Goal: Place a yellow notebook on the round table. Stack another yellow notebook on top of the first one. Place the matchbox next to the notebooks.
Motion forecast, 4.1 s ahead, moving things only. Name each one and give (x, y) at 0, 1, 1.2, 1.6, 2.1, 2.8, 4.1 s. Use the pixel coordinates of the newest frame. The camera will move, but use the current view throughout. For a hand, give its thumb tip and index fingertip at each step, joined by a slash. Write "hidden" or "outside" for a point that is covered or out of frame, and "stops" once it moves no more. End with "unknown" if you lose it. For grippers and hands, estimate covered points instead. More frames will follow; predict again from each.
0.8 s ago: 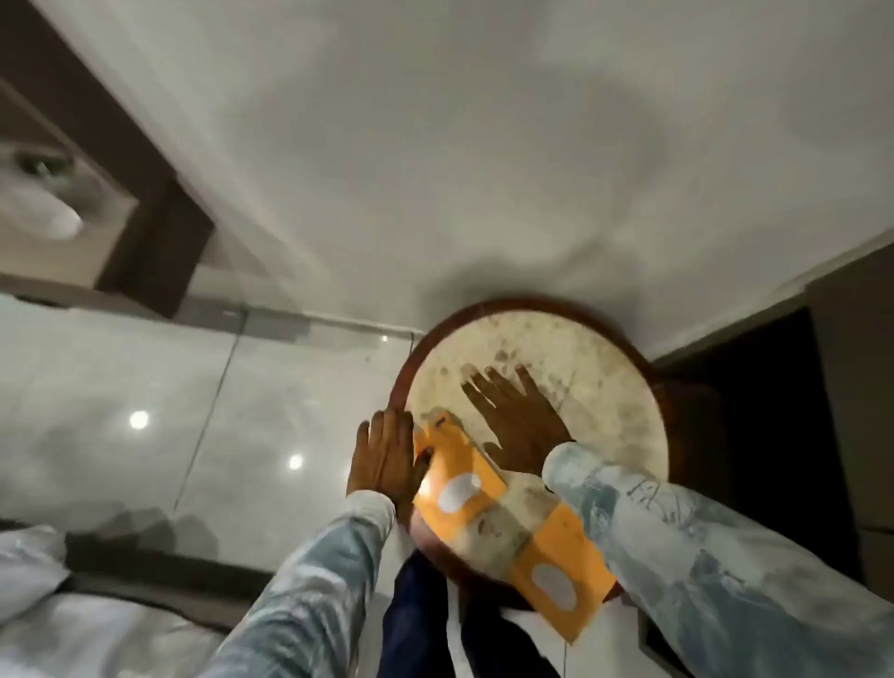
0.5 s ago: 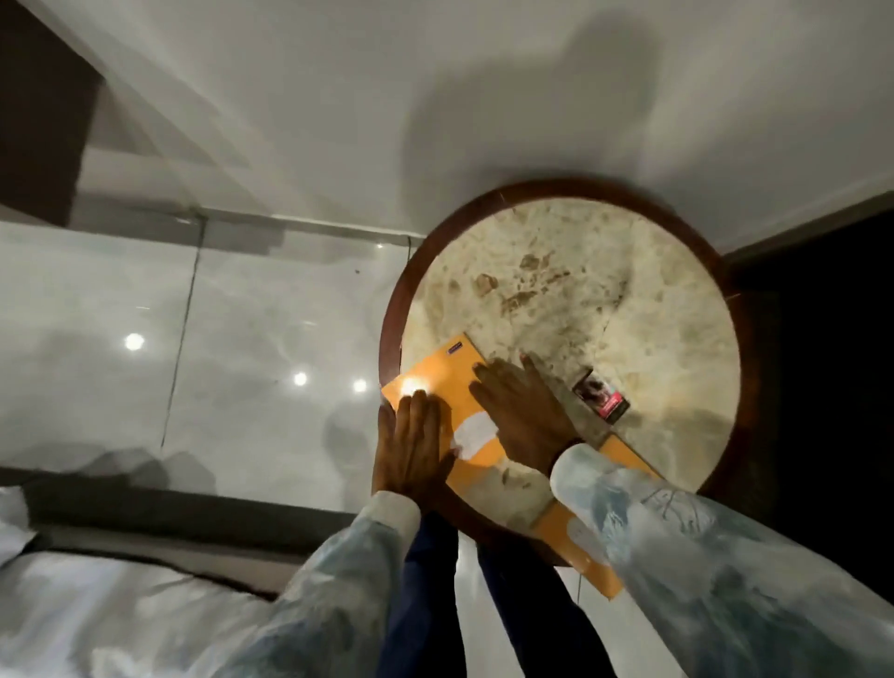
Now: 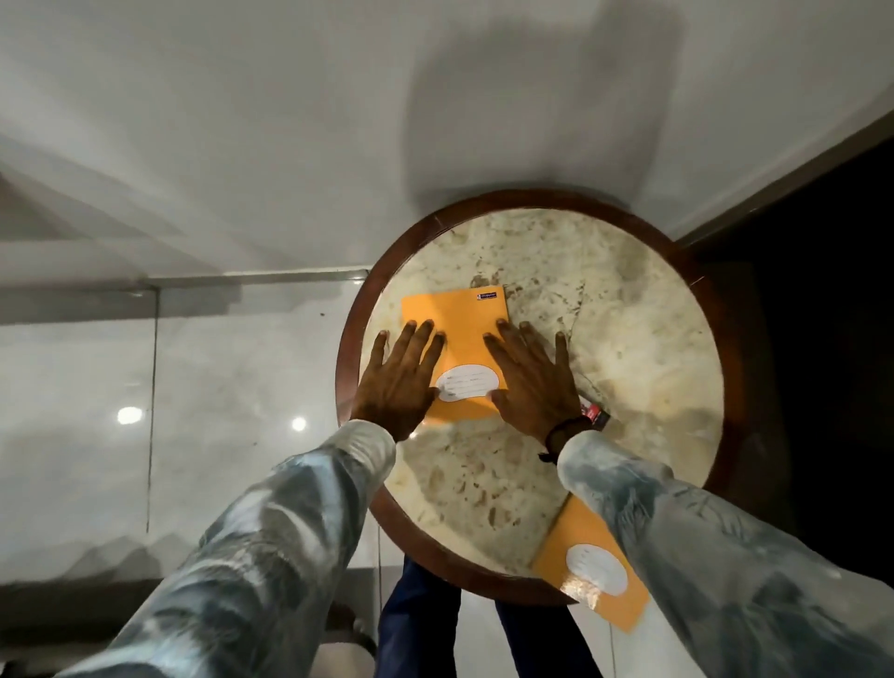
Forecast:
yellow notebook: (457, 355) (456, 349) (456, 349) (466, 320) (481, 276) hidden hidden
yellow notebook: (598, 551) (636, 519) (560, 417) (461, 353) (478, 307) (468, 335) (470, 337)
red and black matchbox: (591, 410) (591, 410) (591, 410) (591, 410) hidden hidden (587, 331)
left hand: (441, 383)/(439, 329) (603, 508)/(579, 499) (528, 416)/(504, 416) (442, 366)/(408, 350) (445, 324)/(429, 302) (452, 336)/(414, 317) (508, 359)/(484, 312)
right hand: (490, 391)/(491, 332) (654, 546)/(662, 551) (592, 440)/(602, 436) (484, 352)/(508, 351) (514, 299)/(510, 286) (489, 316)/(515, 310) (575, 345)/(594, 339)

